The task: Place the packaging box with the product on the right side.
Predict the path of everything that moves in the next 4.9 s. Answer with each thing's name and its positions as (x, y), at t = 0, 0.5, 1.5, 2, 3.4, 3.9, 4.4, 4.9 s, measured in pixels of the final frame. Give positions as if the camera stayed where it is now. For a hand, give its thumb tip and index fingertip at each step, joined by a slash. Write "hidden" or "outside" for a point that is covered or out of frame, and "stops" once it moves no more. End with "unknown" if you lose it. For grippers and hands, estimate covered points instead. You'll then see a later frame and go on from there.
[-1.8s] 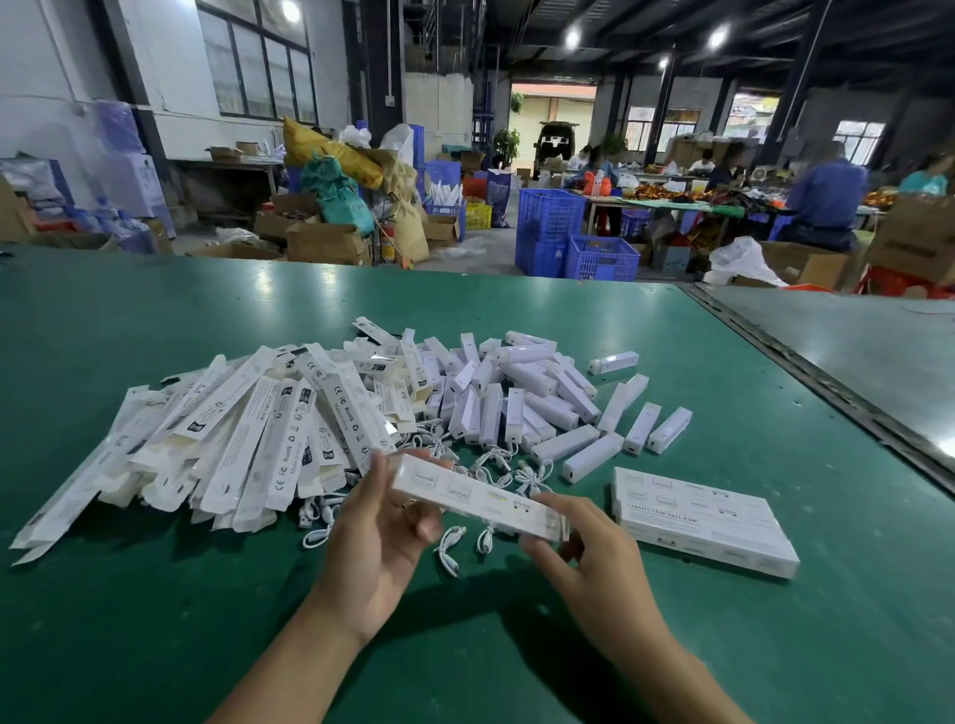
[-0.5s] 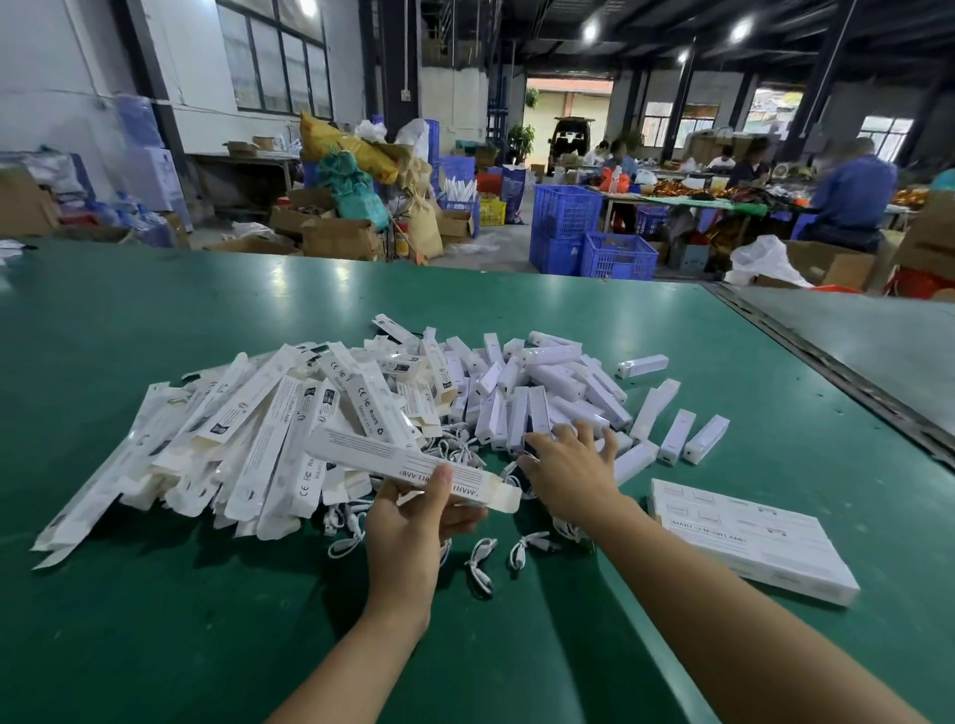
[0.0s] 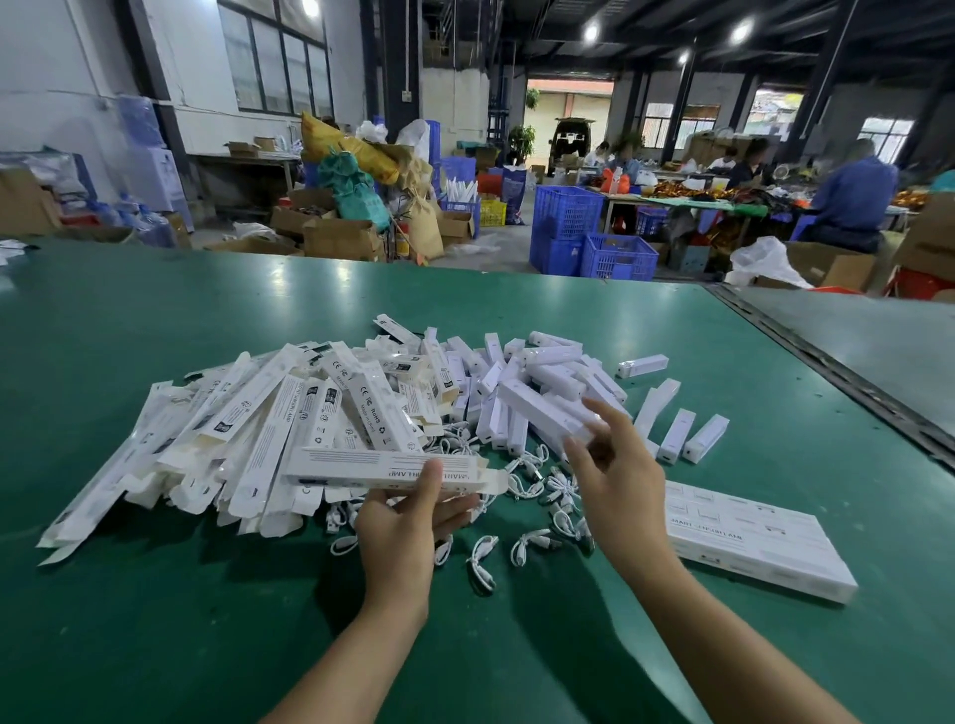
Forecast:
long white printed packaging box: (391, 469) (381, 473) (432, 473) (452, 481) (418, 477) (421, 481) (445, 485) (465, 495)
small white bar lamp: (545, 413) (546, 509) (545, 524) hidden hidden hidden hidden hidden
coiled white USB cable: (530, 545) (530, 545) (530, 545) (530, 545) (543, 563) (555, 570) (564, 531) (569, 535)
left hand: (437, 463)/(437, 474) (422, 461)/(429, 475) (479, 487)/(475, 485) (509, 496)/(498, 497) (459, 475)/(460, 490) (465, 483)/(465, 494) (496, 500)/(483, 497) (521, 518)/(508, 503)
right hand: (568, 437)/(576, 402) (570, 554)/(576, 518) (557, 560)/(570, 526) (544, 568)/(560, 512) (525, 564)/(521, 520) (536, 583)/(537, 528) (553, 556)/(569, 520) (558, 550)/(571, 528)

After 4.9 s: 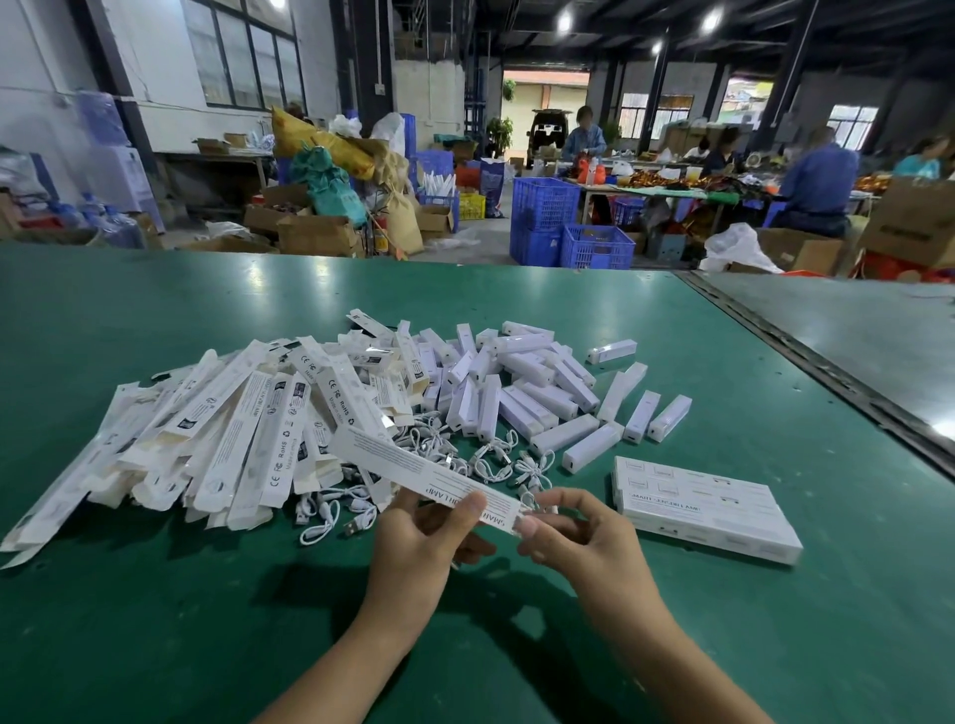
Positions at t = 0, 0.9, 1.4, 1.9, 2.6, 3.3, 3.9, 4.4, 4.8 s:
long white printed packaging box: (427, 479) (446, 479) (492, 474) (483, 476) (494, 481) (487, 469) (503, 470) (555, 483) (691, 530)
left hand: (479, 497)/(470, 485) (493, 504)/(489, 512) (514, 523)/(505, 462) (505, 515)/(494, 463) (492, 513)/(509, 481) (498, 516)/(503, 467) (514, 526)/(521, 481) (494, 525)/(522, 486) (480, 518)/(490, 477)
right hand: (516, 527)/(531, 506) (515, 542)/(512, 521) (519, 541)/(541, 564) (519, 521)/(525, 533) (509, 532)/(524, 511) (523, 525)/(517, 518) (515, 532)/(530, 513) (523, 520)/(500, 513) (611, 501)/(585, 502)

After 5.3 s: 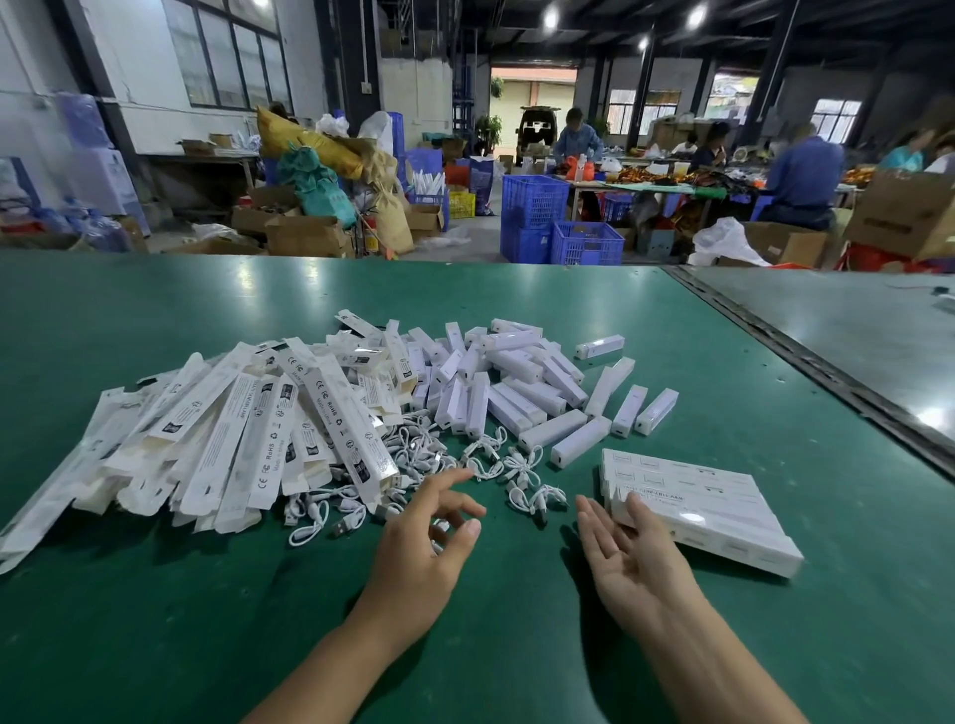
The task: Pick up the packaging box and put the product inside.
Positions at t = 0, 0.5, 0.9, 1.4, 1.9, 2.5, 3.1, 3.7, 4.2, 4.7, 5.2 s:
long white printed packaging box: (355, 418) (355, 418) (355, 418) (355, 418) (351, 424) (458, 422) (497, 499) (463, 552) (435, 531) (497, 484) (463, 470)
left hand: (469, 523)/(476, 479) (449, 504)/(454, 468) (368, 483)/(351, 455) (406, 481)/(385, 443) (393, 474)/(378, 462) (434, 493)/(436, 472) (510, 534)/(495, 493) (457, 495)/(467, 479) (423, 478)/(439, 468) (517, 546)/(500, 467) (503, 532)/(476, 450)
right hand: (619, 491)/(595, 497) (621, 491)/(622, 496) (606, 511)/(612, 498) (583, 509)/(588, 493) (572, 509)/(576, 496) (546, 495)/(526, 482) (521, 512)/(494, 474) (468, 568)/(481, 488) (477, 571)/(474, 507) (527, 496)/(496, 492) (522, 526)/(497, 505)

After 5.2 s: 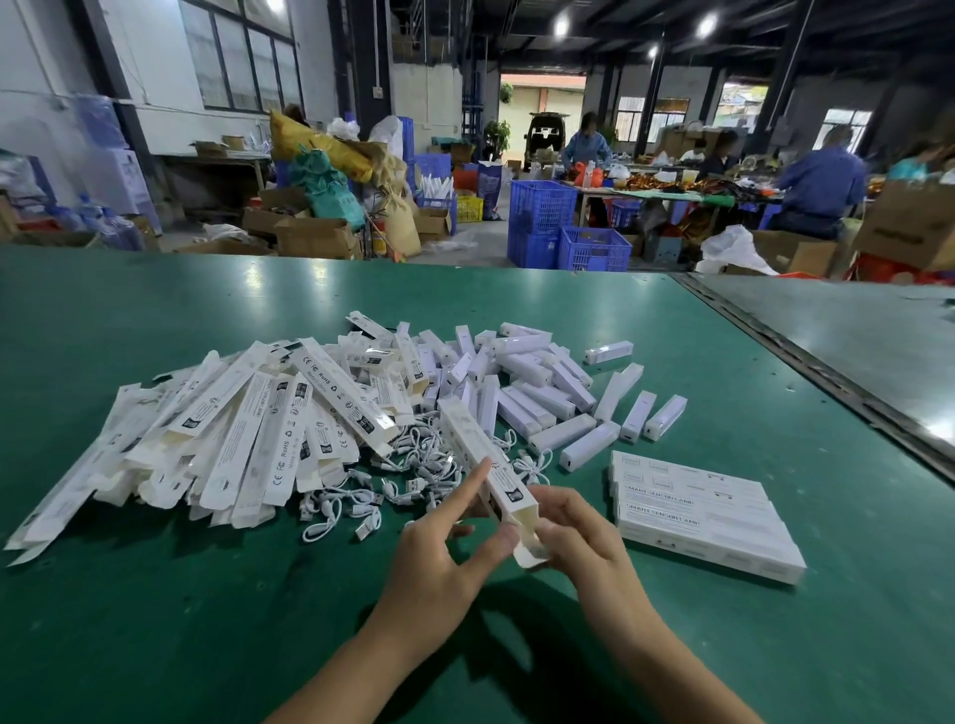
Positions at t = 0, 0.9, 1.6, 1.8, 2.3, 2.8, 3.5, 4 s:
long white printed packaging box: (488, 470) (484, 466) (471, 455) (472, 459) (484, 462) (504, 482) (457, 480) (384, 450)
left hand: (519, 533)/(492, 452) (502, 519)/(501, 474) (490, 513)/(495, 472) (496, 517)/(500, 475) (505, 526)/(516, 497) (501, 525)/(504, 498) (505, 527)/(508, 506) (408, 456)/(413, 460)
right hand: (537, 528)/(512, 506) (507, 547)/(514, 524) (520, 532)/(514, 515) (524, 531)/(517, 519) (517, 544)/(545, 478) (525, 556)/(517, 484) (499, 543)/(493, 504) (569, 459)/(553, 444)

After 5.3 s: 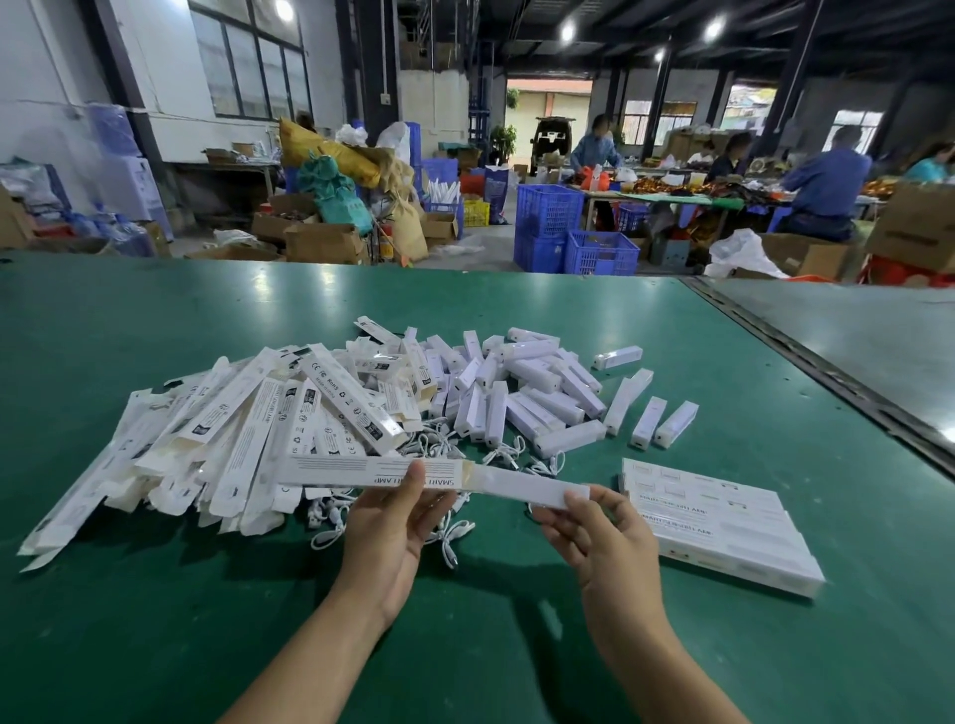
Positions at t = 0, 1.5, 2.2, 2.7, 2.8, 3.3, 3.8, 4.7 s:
long white printed packaging box: (373, 472) (419, 485) (416, 483) (400, 480) (400, 480) (400, 480) (410, 482) (431, 485)
coiled white USB cable: hidden (572, 505) (553, 512) (526, 553) (527, 555) (530, 538) (516, 515) hidden
left hand: (420, 470)/(430, 476) (459, 496)/(458, 503) (452, 489)/(451, 501) (442, 485)/(435, 492) (444, 485)/(433, 497) (443, 485)/(438, 488) (456, 492)/(451, 487) (482, 511)/(481, 504)
right hand: (565, 492)/(572, 489) (555, 495)/(552, 482) (542, 525)/(535, 495) (503, 562)/(506, 499) (488, 567)/(506, 515) (521, 536)/(513, 506) (512, 529)/(518, 515) (508, 539)/(522, 519)

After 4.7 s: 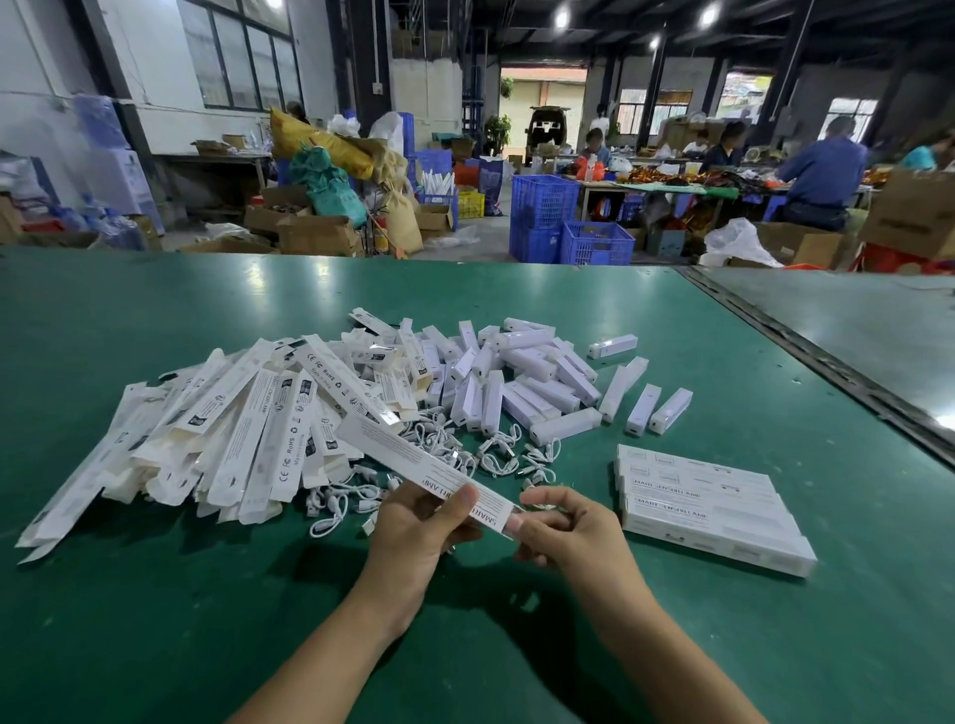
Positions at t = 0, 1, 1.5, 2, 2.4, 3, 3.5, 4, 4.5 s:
long white printed packaging box: (427, 472) (473, 464) (462, 454) (470, 451) (469, 456) (471, 455) (483, 466) (470, 466) (472, 463)
left hand: (478, 496)/(477, 490) (501, 508)/(494, 457) (478, 502)/(477, 462) (478, 494)/(484, 453) (479, 500)/(492, 465) (482, 500)/(497, 465) (482, 502)/(502, 474) (487, 505)/(497, 472) (492, 505)/(494, 469)
right hand: (503, 524)/(517, 504) (507, 515)/(525, 518) (493, 529)/(481, 511) (495, 522)/(491, 503) (504, 514)/(508, 493) (510, 511)/(504, 510) (505, 517)/(519, 502) (517, 509)/(520, 499) (517, 510)/(520, 503)

